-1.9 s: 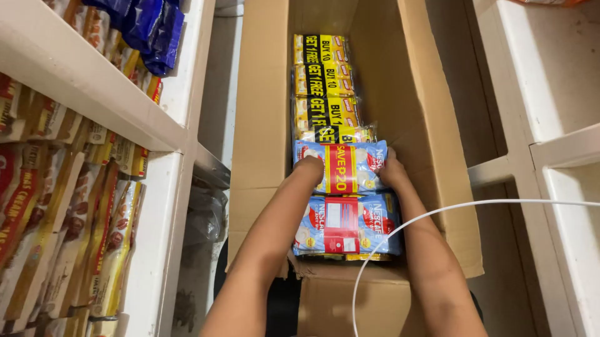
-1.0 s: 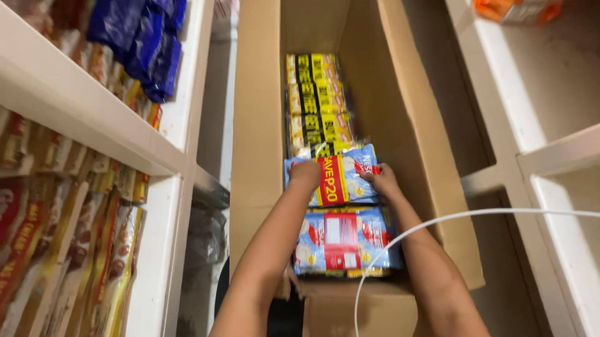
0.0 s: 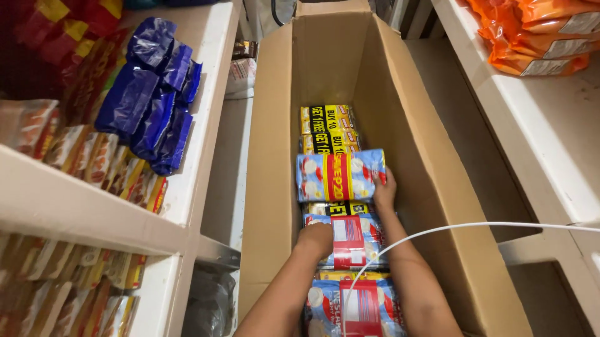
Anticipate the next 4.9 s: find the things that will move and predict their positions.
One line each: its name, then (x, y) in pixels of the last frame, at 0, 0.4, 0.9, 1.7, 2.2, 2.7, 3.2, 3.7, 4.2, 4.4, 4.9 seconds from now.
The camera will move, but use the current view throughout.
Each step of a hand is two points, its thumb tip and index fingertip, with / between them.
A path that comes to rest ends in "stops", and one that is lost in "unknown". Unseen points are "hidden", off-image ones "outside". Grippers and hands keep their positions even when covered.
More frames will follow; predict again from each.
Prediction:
blue Nescafe pack with SAVE P20 band: (340, 176) (335, 182) (334, 179) (325, 183) (325, 183) (325, 183) (325, 183) (325, 183) (326, 174) (327, 172) (329, 159)
blue Nescafe pack with red band: (347, 242) (347, 242) (347, 242) (342, 241) (342, 206) (328, 185) (326, 164) (324, 156) (323, 133) stops
left hand: (323, 242)/(325, 240) (321, 245)/(321, 242) (323, 242)/(323, 243) (324, 233)/(325, 229) (325, 244)/(322, 211) (320, 254)/(322, 247) (318, 246)/(318, 239) (320, 250)/(319, 243) (325, 245)/(321, 236) stops
right hand: (374, 174)/(381, 165) (371, 174)/(373, 166) (340, 207)/(333, 192) (367, 239)/(368, 238) (385, 204)/(384, 200) (366, 184)/(365, 179) (358, 167)/(359, 166) (339, 172)/(340, 157) (329, 171)/(335, 162) (317, 193)/(319, 174) (327, 179)/(320, 165)

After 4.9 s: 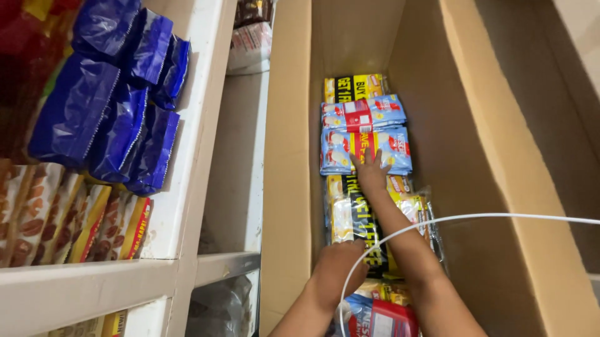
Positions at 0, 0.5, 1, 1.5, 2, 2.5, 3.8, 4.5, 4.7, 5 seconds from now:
blue Nescafe pack with SAVE P20 band: (365, 151) (365, 151) (358, 115) stops
blue Nescafe pack with red band: (382, 319) (382, 319) (382, 319) (382, 319) (382, 319) (382, 319) (411, 308) (378, 205) (376, 201) (385, 218)
yellow Buy 10 Get 1 Free coffee pack: (378, 234) (378, 234) (382, 227) (378, 216) (373, 189) (368, 149) stops
left hand: (365, 265)/(361, 256) (361, 265)/(360, 258) (358, 264)/(359, 258) (366, 268)/(359, 257) (369, 275)/(371, 261) (370, 272)/(365, 259) (371, 253)/(375, 240) (363, 240)/(369, 220) (367, 238)/(375, 218) (378, 246)/(387, 226)
right hand: (361, 172)/(353, 155) (370, 189)/(368, 177) (405, 294)/(405, 287) (380, 268)/(364, 245) (369, 229)/(360, 206) (377, 181)/(363, 166) outside/(368, 310) (386, 235)/(373, 215) (384, 229)/(372, 213) (413, 323)/(402, 292)

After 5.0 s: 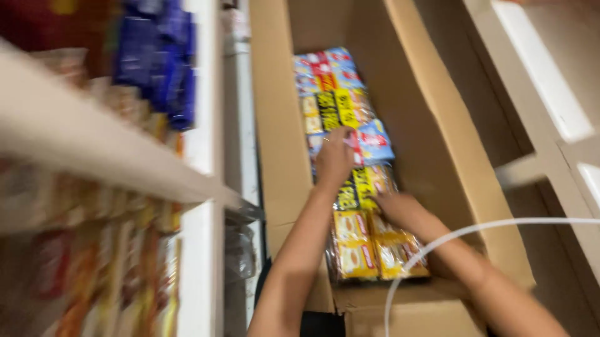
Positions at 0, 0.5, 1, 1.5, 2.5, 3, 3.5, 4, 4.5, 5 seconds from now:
blue Nescafe pack with red band: (352, 149) (349, 171) (353, 180) stops
folded strip of Great Taste White sachets: hidden hidden hidden (43, 289) (43, 289) (43, 289) (43, 289) (34, 302) (50, 314) outside
left hand: (346, 147)/(350, 131) (342, 172)/(347, 162) (322, 262)/(289, 233) (329, 269)/(303, 238) (321, 280)/(304, 248) (328, 320)/(305, 295) outside outside outside outside
right hand: (379, 215)/(369, 197) (389, 246)/(383, 232) (377, 257)/(362, 245) (360, 254)/(346, 245) (380, 301)/(371, 283) (372, 268)/(362, 256) unknown

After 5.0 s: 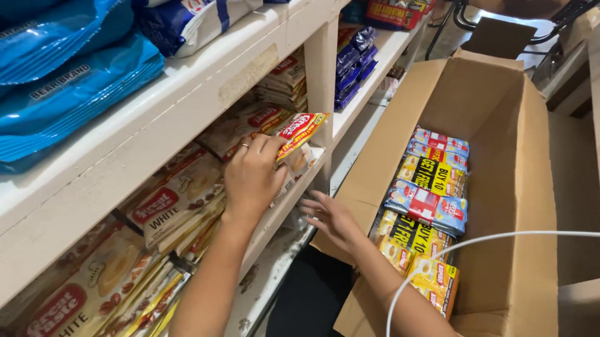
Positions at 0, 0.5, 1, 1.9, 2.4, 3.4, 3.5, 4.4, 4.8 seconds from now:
folded strip of Great Taste White sachets: (286, 142) (325, 180) (373, 203) (365, 261) (358, 260) (372, 233) (387, 223) (378, 228) (361, 261)
left hand: (284, 168)/(283, 143) (336, 229)/(340, 202) (376, 235)/(359, 199) (323, 255)/(327, 245) (313, 242)/(328, 244) (301, 216)/(304, 209) (310, 213)/(305, 199) (310, 205)/(347, 205) (326, 253)/(329, 244)
right hand: (325, 197)/(314, 193) (359, 201)/(344, 193) (386, 236)/(380, 212) (406, 260)/(408, 252) (391, 251)/(383, 243) (444, 241)/(457, 213) (464, 231)/(474, 198) (437, 222)/(437, 197) (398, 251)/(400, 233)

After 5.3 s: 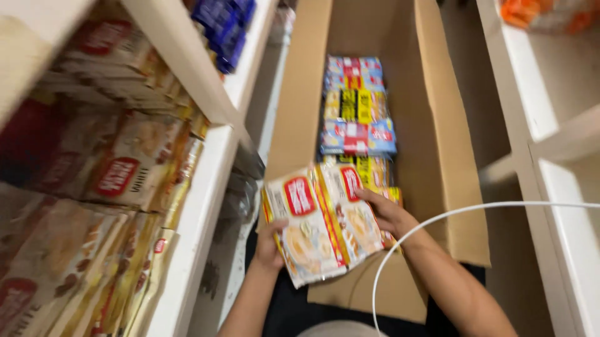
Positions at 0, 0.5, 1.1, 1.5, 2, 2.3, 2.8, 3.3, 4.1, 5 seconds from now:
folded strip of Great Taste White sachets: (323, 221) (378, 170) (371, 124) (356, 139) (358, 155) (362, 158) (361, 162) (360, 162) (368, 158) (368, 158)
folded strip of Great Taste White sachets: (37, 271) (37, 271) (37, 271) (37, 271) (37, 271) (37, 271) (37, 271) (37, 271) (37, 271) (35, 221)
left hand: (286, 224)/(299, 203) (341, 174)/(342, 162) (328, 139)/(322, 113) (320, 140)/(330, 130) (320, 143)/(328, 131) (324, 141)/(335, 130) (324, 141)/(335, 129) (321, 141)/(331, 131) (312, 160)/(311, 152) (82, 248)/(48, 226)
right hand: (359, 194)/(342, 196) (414, 152)/(401, 148) (387, 126)/(404, 99) (372, 143)/(378, 124) (375, 164)/(382, 151) (382, 155)/(392, 144) (352, 155)/(354, 143) (337, 183)/(326, 165) (344, 187)/(331, 177) (340, 192)/(325, 176)

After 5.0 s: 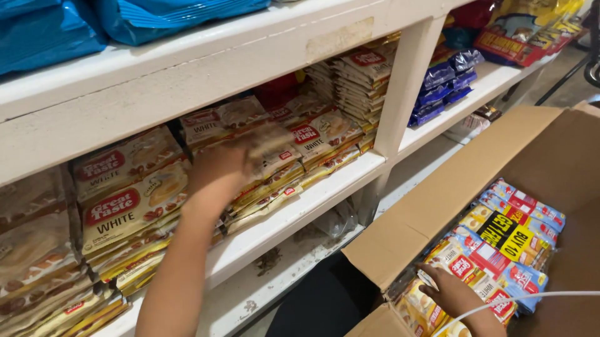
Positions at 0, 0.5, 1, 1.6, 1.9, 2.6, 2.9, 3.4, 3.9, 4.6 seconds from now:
folded strip of Great Taste White sachets: (239, 136) (244, 137) (227, 121) (248, 139) (292, 167) (466, 244) (487, 273) (496, 290) (436, 333) (442, 329)
left hand: (257, 164)/(253, 140) (269, 179)/(275, 143) (242, 142)/(234, 118) (267, 182)/(267, 143) (294, 207)/(285, 164) (430, 225)/(429, 215) (461, 252)/(462, 232) (474, 282)/(473, 223) (413, 305)/(426, 279) (450, 299)/(469, 291)
right hand: (421, 288)/(416, 263) (421, 282)/(417, 259) (422, 279)/(419, 263) (428, 269)/(423, 257) (430, 269)/(428, 251) (518, 272)/(488, 257) (540, 292)/(520, 285) (528, 311)/(529, 296) outside outside/(478, 320)

